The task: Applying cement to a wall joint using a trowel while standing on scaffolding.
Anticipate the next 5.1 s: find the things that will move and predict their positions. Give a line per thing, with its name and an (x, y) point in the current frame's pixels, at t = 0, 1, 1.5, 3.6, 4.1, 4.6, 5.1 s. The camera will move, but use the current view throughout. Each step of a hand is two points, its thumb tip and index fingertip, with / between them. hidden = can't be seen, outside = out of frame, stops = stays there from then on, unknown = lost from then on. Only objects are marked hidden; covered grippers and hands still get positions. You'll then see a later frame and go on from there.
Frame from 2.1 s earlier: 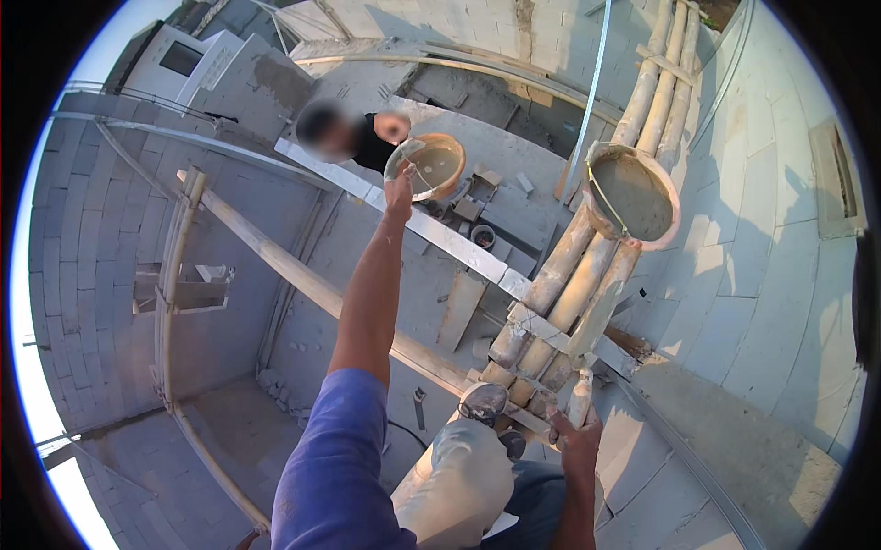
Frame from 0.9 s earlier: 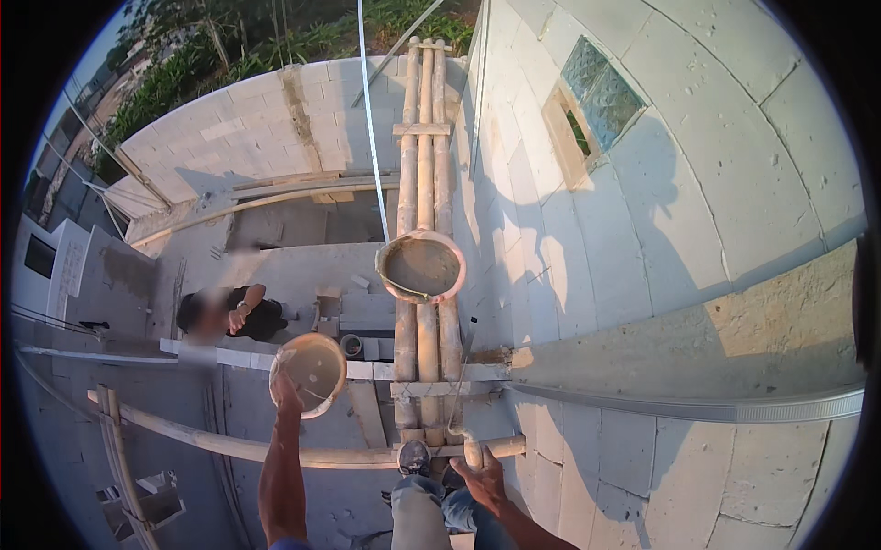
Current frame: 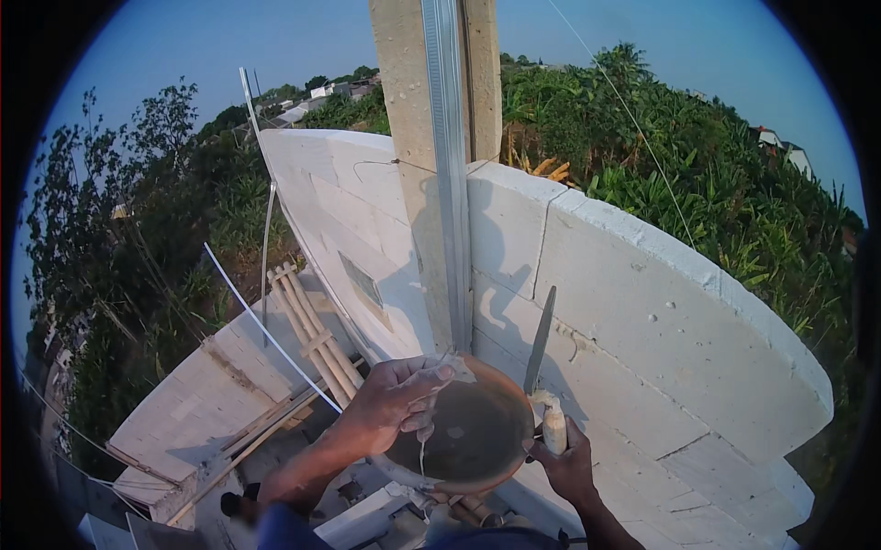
orange plastic bucket: (454, 426) (637, 136) (590, 134) (568, 130) (629, 200) (555, 301) (367, 462)
wooden-handled trowel: (542, 374) hidden (688, 36) hidden hidden hidden (540, 427)
left hand: (446, 370)/(434, 393) outside outside outside (503, 108)/(511, 117) (413, 137)/(429, 145) (346, 415)/(347, 435)
right hand: (528, 443)/(539, 431) (738, 33)/(724, 43) (709, 67)/(690, 76) outside unknown

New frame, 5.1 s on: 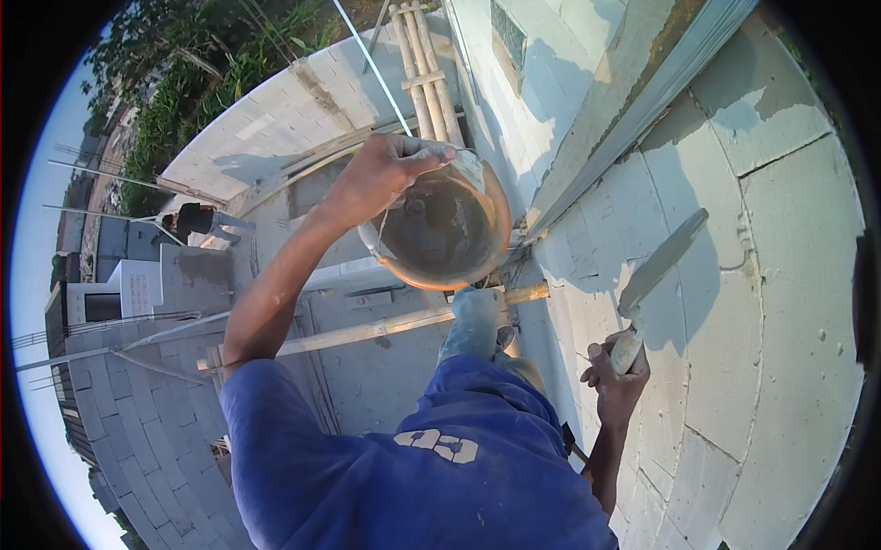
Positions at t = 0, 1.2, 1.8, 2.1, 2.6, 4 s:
orange plastic bucket: (438, 220) (405, 178) (412, 119) (435, 129) stops
pink mortar bucket: (444, 167) (444, 167) (444, 167) (444, 167) (444, 172) (510, 267)
wooden-handled trowel: (644, 300) (573, 386) (567, 399) (570, 403) (541, 315) (581, 371)
left hand: (447, 150)/(432, 175) (375, 166)/(370, 181) (412, 122)/(409, 125) (431, 128)/(436, 128) (422, 187)/(408, 201) (509, 262)/(505, 260)
right hand: (594, 349)/(608, 346) (556, 398)/(559, 406) (544, 429)/(548, 422) (547, 436)/(542, 428) (529, 332)/(534, 335) (574, 398)/(577, 404)

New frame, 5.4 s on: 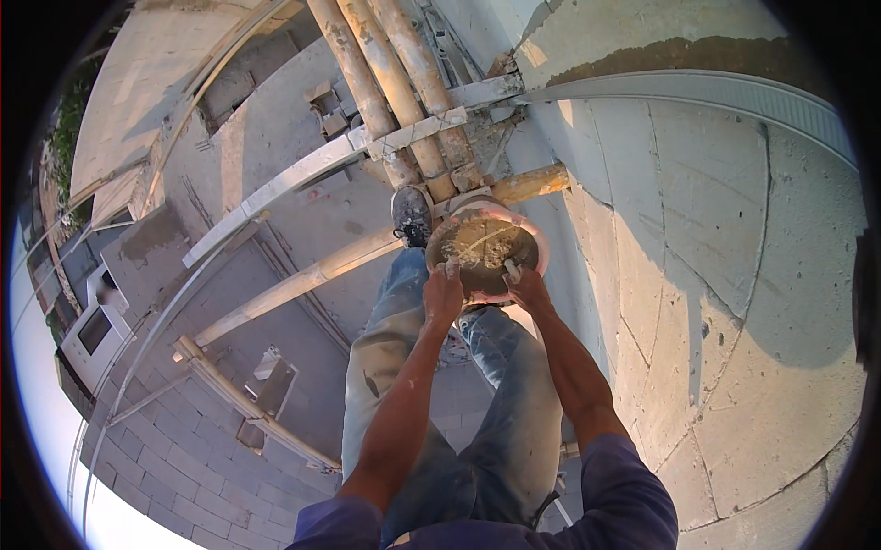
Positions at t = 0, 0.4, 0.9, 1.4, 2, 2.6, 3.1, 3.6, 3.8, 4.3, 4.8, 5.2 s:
wooden-handled trowel: (507, 264) (506, 274) (555, 356) hidden hidden hidden hidden hidden hidden (543, 307) (495, 274) (500, 261)
left hand: (451, 258)/(450, 273) (422, 254)/(412, 254) (344, 280)/(332, 276) (333, 239)/(316, 231) (312, 282)/(309, 265) (348, 290)/(350, 281) (377, 316)/(382, 300) (473, 387)/(460, 347) (462, 368)/(437, 339) (434, 365)/(395, 345) (400, 360)/(384, 340) (397, 356)/(385, 337)
right hand: (506, 277)/(518, 277) (525, 301)/(533, 288) (573, 410)/(586, 375) unknown

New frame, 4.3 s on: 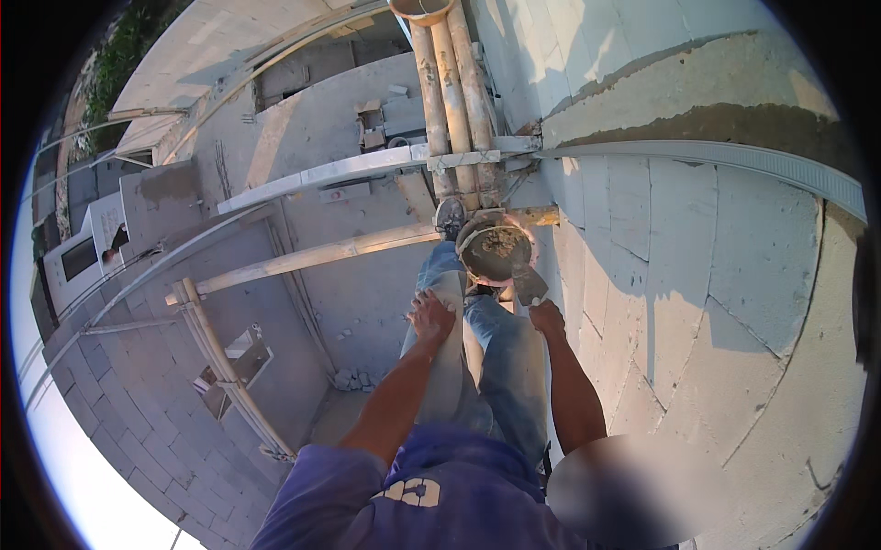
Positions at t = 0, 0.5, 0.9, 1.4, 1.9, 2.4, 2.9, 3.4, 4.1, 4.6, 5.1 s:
wooden-handled trowel: (530, 289) (494, 274) (500, 264) (505, 264) (556, 309) hidden hidden hidden hidden hidden hidden
left hand: (451, 308)/(425, 290) (432, 295)/(422, 281) (431, 290)/(424, 278) (433, 302)/(424, 289) (432, 277)/(418, 264) (387, 242)/(372, 238) (391, 249)/(385, 249) (406, 251)/(395, 254) (391, 264)/(396, 265) (399, 256)/(405, 256) (455, 296)/(440, 286)
right hand: (531, 306)/(540, 308) (498, 282)/(502, 284) (498, 271)/(504, 271) (507, 288)/(515, 288) (558, 359)/(570, 347) unknown

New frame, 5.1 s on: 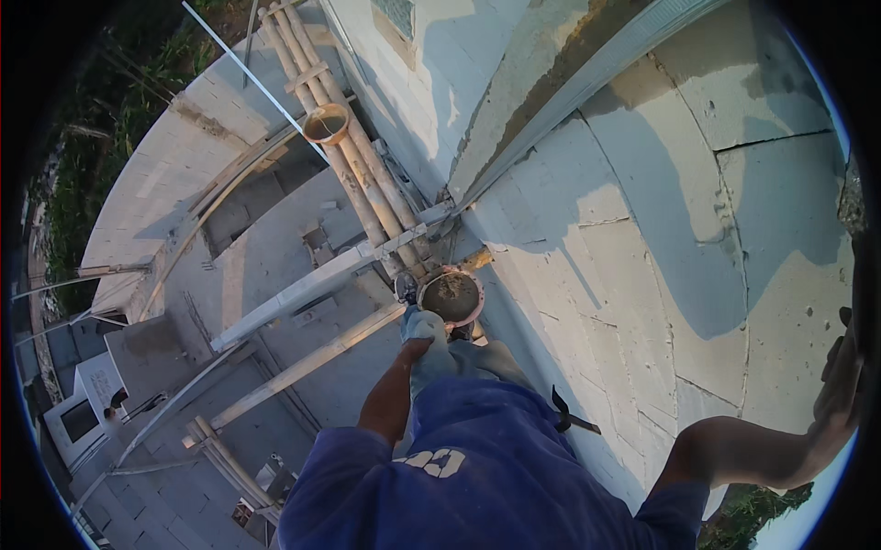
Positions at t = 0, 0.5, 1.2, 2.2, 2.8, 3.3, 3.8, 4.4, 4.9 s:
wooden-handled trowel: hidden (486, 321) (467, 313) (531, 321) hidden hidden hidden (482, 318) (463, 313)
left hand: (436, 340)/(423, 340) (429, 343)/(409, 330) (423, 345)/(410, 337) (414, 332)/(394, 325) (375, 314)/(365, 310) (387, 330)/(386, 335) (427, 337)/(412, 342) (420, 350)/(403, 339) (422, 345)/(410, 335)
right hand: (856, 323)/(852, 311) (491, 332)/(500, 332) (466, 317)/(471, 315) (556, 352)/(562, 343) unknown

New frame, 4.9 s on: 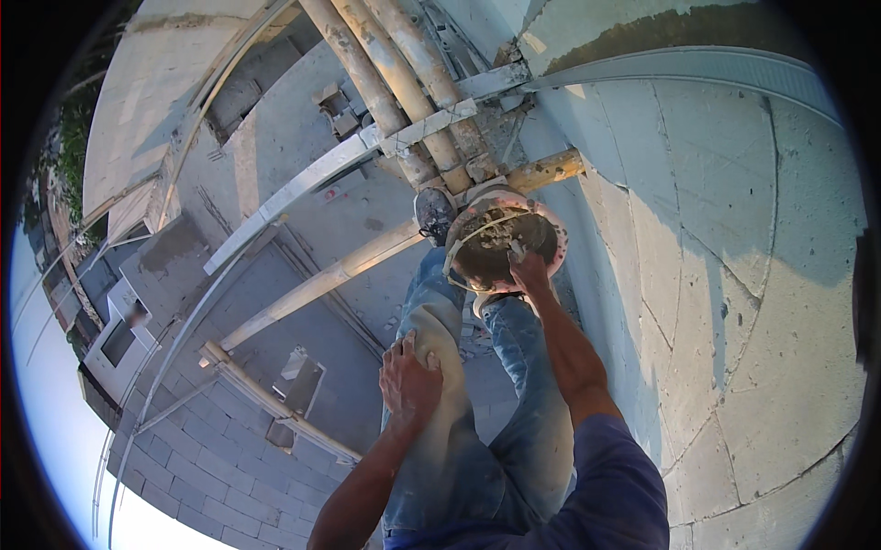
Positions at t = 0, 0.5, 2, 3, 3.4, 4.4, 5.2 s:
wooden-handled trowel: (512, 245) (526, 251) hidden hidden hidden (519, 261) (512, 241)
left hand: (429, 352)/(409, 329) (434, 352)/(414, 329) (374, 278)/(365, 266) (403, 286)/(394, 277) (459, 338)/(434, 324) (420, 352)/(402, 333) (433, 355)/(415, 335)
right hand: (510, 254)/(523, 249) (535, 285)/(545, 275) unknown

